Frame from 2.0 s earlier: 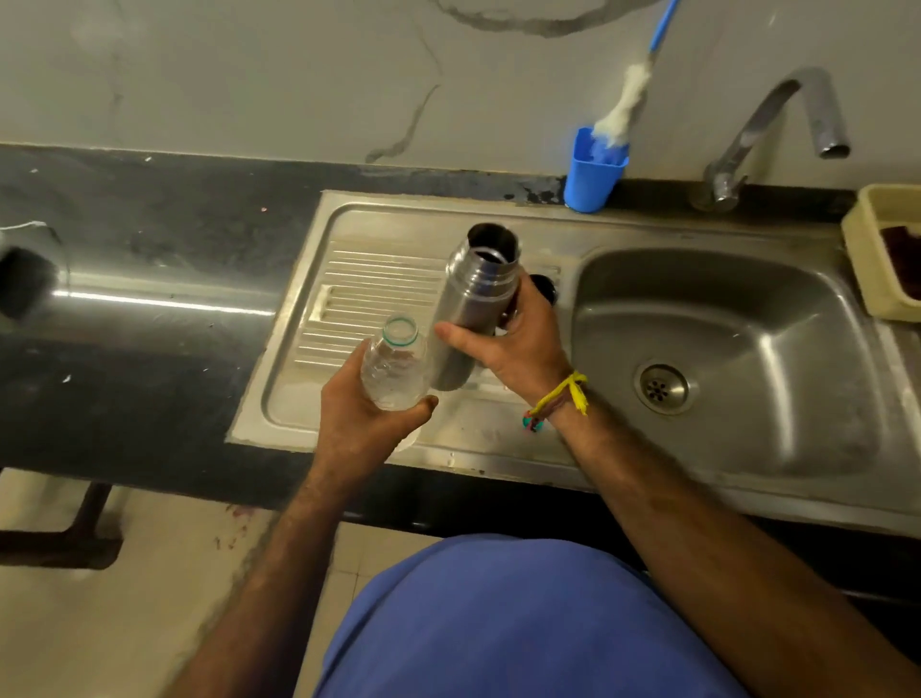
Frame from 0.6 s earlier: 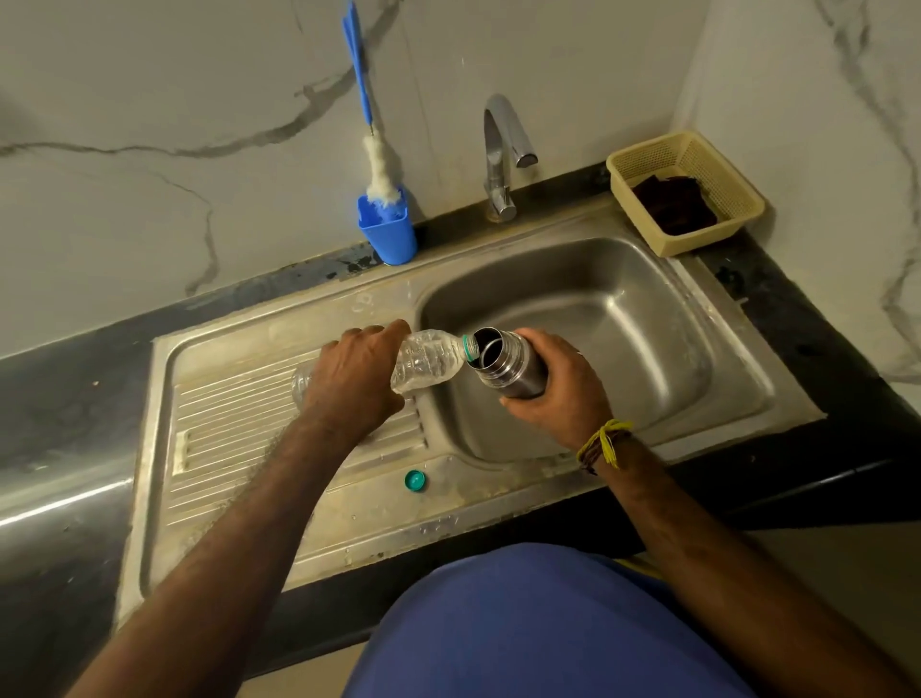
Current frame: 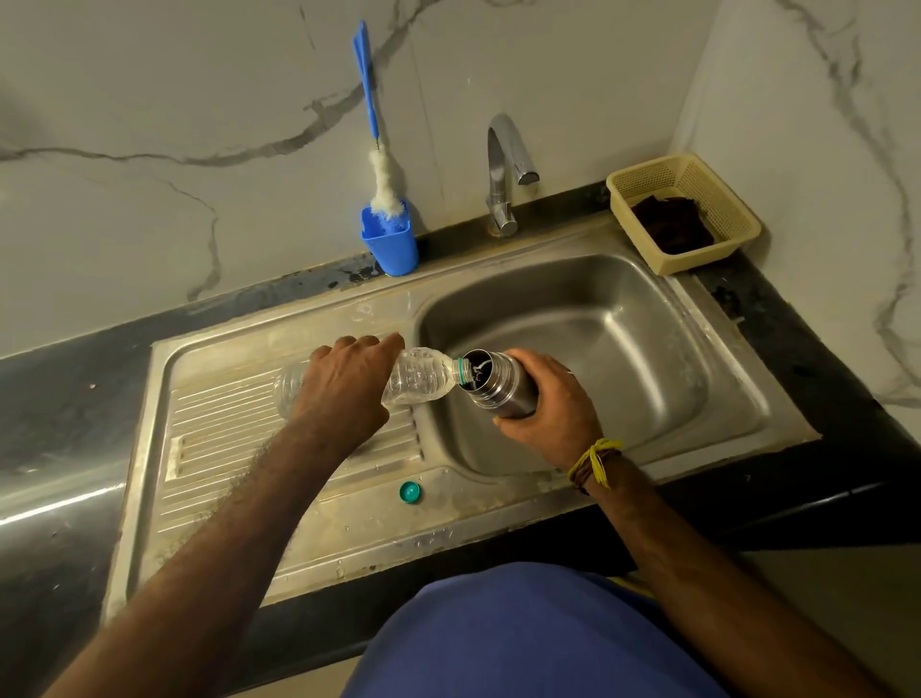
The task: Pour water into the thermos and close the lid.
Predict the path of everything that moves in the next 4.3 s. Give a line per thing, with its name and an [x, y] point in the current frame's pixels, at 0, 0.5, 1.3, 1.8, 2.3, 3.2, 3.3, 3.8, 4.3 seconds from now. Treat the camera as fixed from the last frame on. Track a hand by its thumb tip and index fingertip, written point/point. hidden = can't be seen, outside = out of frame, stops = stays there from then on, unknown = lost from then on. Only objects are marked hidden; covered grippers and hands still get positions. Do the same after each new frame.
steel thermos body: [505, 384] [507, 391] [501, 395] [495, 383] [502, 385] [486, 389] [485, 388] [453, 395] [429, 373]
clear plastic bottle: [374, 381] [375, 382] [364, 379] [356, 336] [392, 313] [377, 310] [376, 311] [325, 329] [287, 331]
left hand: [381, 402]/[394, 344] [378, 402]/[396, 345] [374, 396]/[394, 339] [383, 358]/[398, 309] [422, 346]/[424, 308] [401, 343]/[406, 308] [396, 345]/[401, 309] [368, 369]/[393, 305] [330, 368]/[279, 312]
right hand: [496, 420]/[505, 357] [497, 426]/[508, 362] [494, 431]/[502, 367] [486, 421]/[498, 355] [493, 421]/[504, 358] [471, 425]/[485, 358] [466, 425]/[481, 357] [440, 436]/[451, 368] [402, 399]/[427, 343]

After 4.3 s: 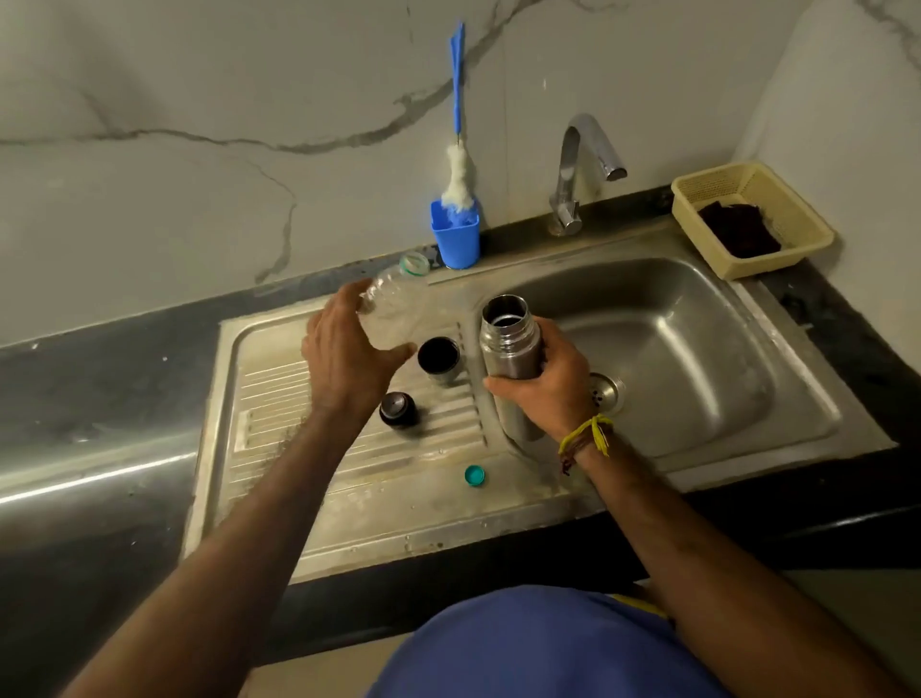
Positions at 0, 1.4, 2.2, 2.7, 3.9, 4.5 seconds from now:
steel thermos body: [512, 357] [534, 351] [556, 373] [565, 379] [549, 403] [539, 409]
clear plastic bottle: [380, 309] [394, 274] stops
black thermos stopper: [399, 410] [399, 410] [411, 393] [497, 326] [517, 378] [508, 387]
left hand: [418, 347]/[374, 291] [408, 305]/[355, 254] [437, 400]/[406, 369] [511, 336]/[476, 312] [555, 396]/[514, 344] [533, 416]/[499, 332]
right hand: [485, 381]/[512, 328] [502, 367]/[537, 328] [524, 390]/[560, 341] [539, 411]/[570, 354] [526, 426]/[539, 367] [511, 433]/[526, 375]

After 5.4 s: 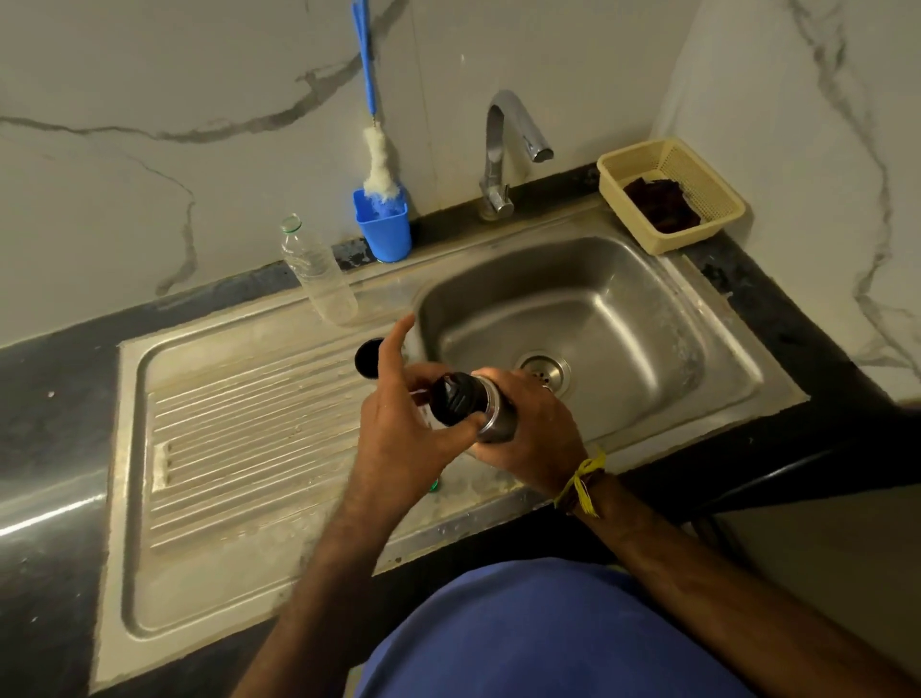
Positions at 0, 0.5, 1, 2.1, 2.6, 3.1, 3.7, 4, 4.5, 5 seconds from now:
steel thermos body: [492, 412] [502, 405] [512, 392] [515, 374] [504, 364] [511, 383] [507, 395] [509, 397] [511, 411] [508, 407]
black thermos stopper: [456, 399] [473, 392] [490, 372] [511, 334] [491, 344] hidden hidden hidden hidden hidden
steel thermos cup lid: [373, 360] [373, 360] [373, 360] [401, 326] [465, 303] [491, 352] [487, 376] [490, 376] [489, 401] [474, 394]
left hand: [481, 420]/[411, 319] [499, 424]/[455, 308] [496, 408]/[463, 274] [403, 308]/[401, 313] [496, 319]/[452, 287] [491, 393]/[499, 310] [512, 379]/[496, 349] [508, 376]/[478, 346] [509, 440]/[526, 359] [496, 396]/[453, 351]
right hand: [470, 442]/[478, 374] [477, 430]/[481, 364] [485, 423]/[487, 356] [487, 388]/[515, 339] [485, 387]/[501, 334] [491, 407]/[503, 347] [485, 424]/[493, 357] [485, 425]/[493, 352] [482, 435]/[487, 365] [482, 440]/[487, 366]

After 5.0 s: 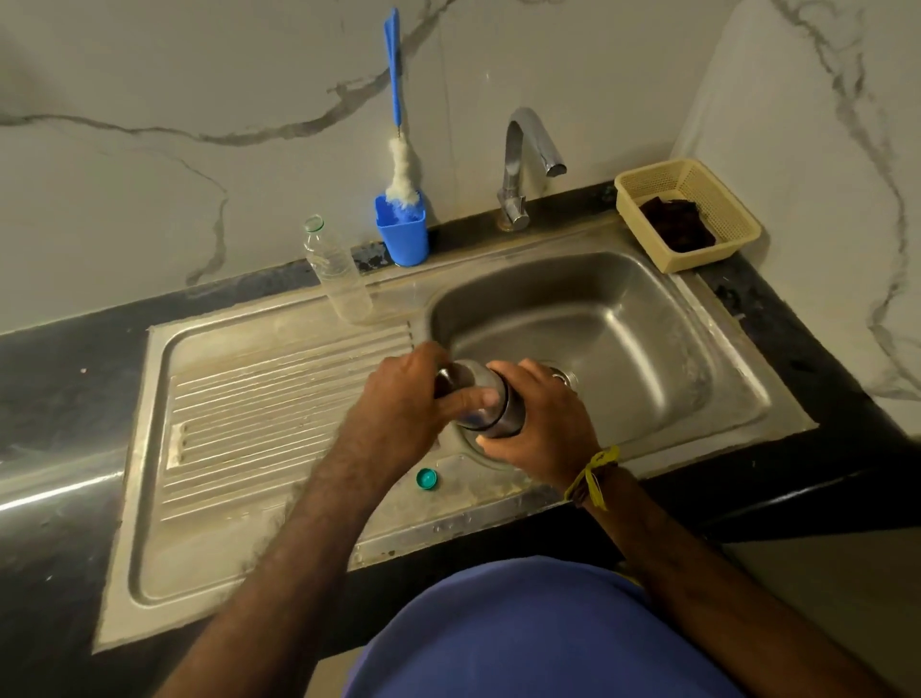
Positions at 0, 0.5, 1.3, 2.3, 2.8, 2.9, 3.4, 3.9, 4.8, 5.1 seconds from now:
steel thermos body: [508, 412] [509, 414] [511, 395] [331, 327] [316, 331] stops
clear plastic bottle: [338, 273] [338, 273] [338, 273] [338, 273] [338, 273] [338, 273] [338, 273] [338, 273] [393, 255] [460, 328]
steel thermos cup lid: [472, 393] [471, 397] [511, 345] [296, 280] [280, 280] stops
teal bottle cap: [427, 479] [427, 479] [427, 479] [427, 479] [427, 479] [427, 479] [426, 477] [463, 410] [495, 308] [531, 300]
left hand: [493, 396]/[457, 352] [498, 419]/[469, 366] [355, 461]/[288, 431] [372, 462]/[293, 434] [372, 460]/[293, 433] [371, 460]/[292, 432] [366, 459]/[291, 432] [426, 362]/[375, 333] [424, 259]/[384, 255] [486, 355]/[461, 320]
right hand: [480, 441]/[489, 370] [479, 440]/[486, 376] [481, 402]/[511, 358] [293, 343]/[318, 289] [289, 351]/[316, 287] [322, 361]/[345, 300] [421, 500]/[417, 465] [456, 424]/[459, 407] [484, 313]/[491, 290] [512, 303]/[529, 291]

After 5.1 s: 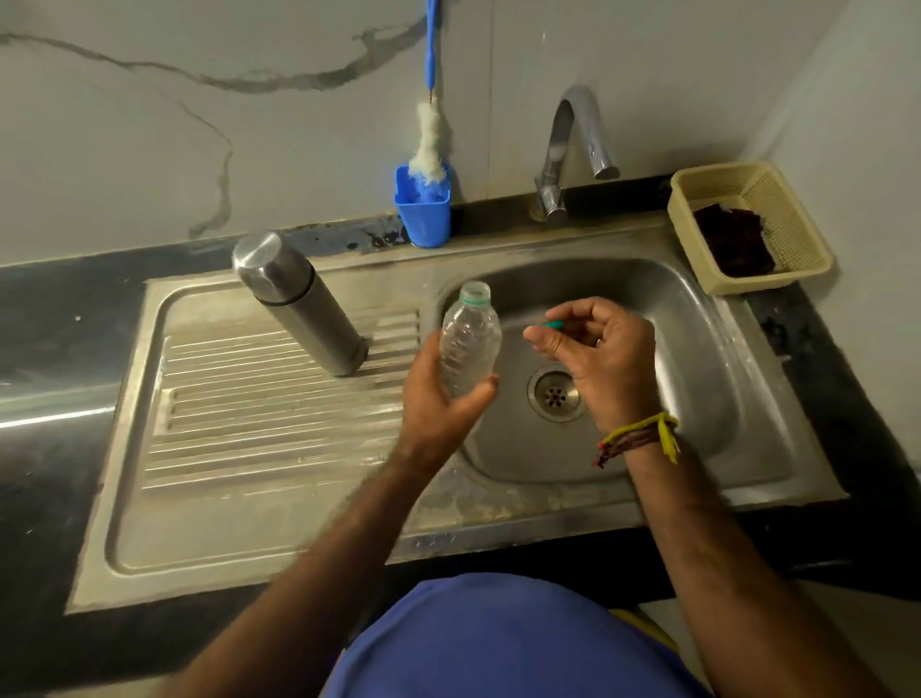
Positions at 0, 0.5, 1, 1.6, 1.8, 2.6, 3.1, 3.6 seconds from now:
clear plastic bottle: [468, 345] [466, 434] [449, 460] [433, 441] [441, 430] [420, 312] [365, 254] [361, 247]
teal bottle cap: [553, 327] [503, 387] [478, 419] [473, 392] [480, 389] [453, 258] [371, 199] [359, 187]
left hand: [494, 378]/[471, 335] [486, 471]/[468, 406] [471, 504]/[469, 447] [457, 468]/[437, 409] [465, 456]/[444, 404] [424, 443]/[329, 398] [422, 453]/[327, 396] [422, 450]/[328, 395]
right hand: [530, 330]/[552, 316] [492, 413]/[492, 372] [478, 454]/[465, 402] [437, 400]/[466, 394] [461, 396]/[474, 383] [427, 275]/[449, 244] [357, 216]/[366, 193] [347, 208]/[354, 175]

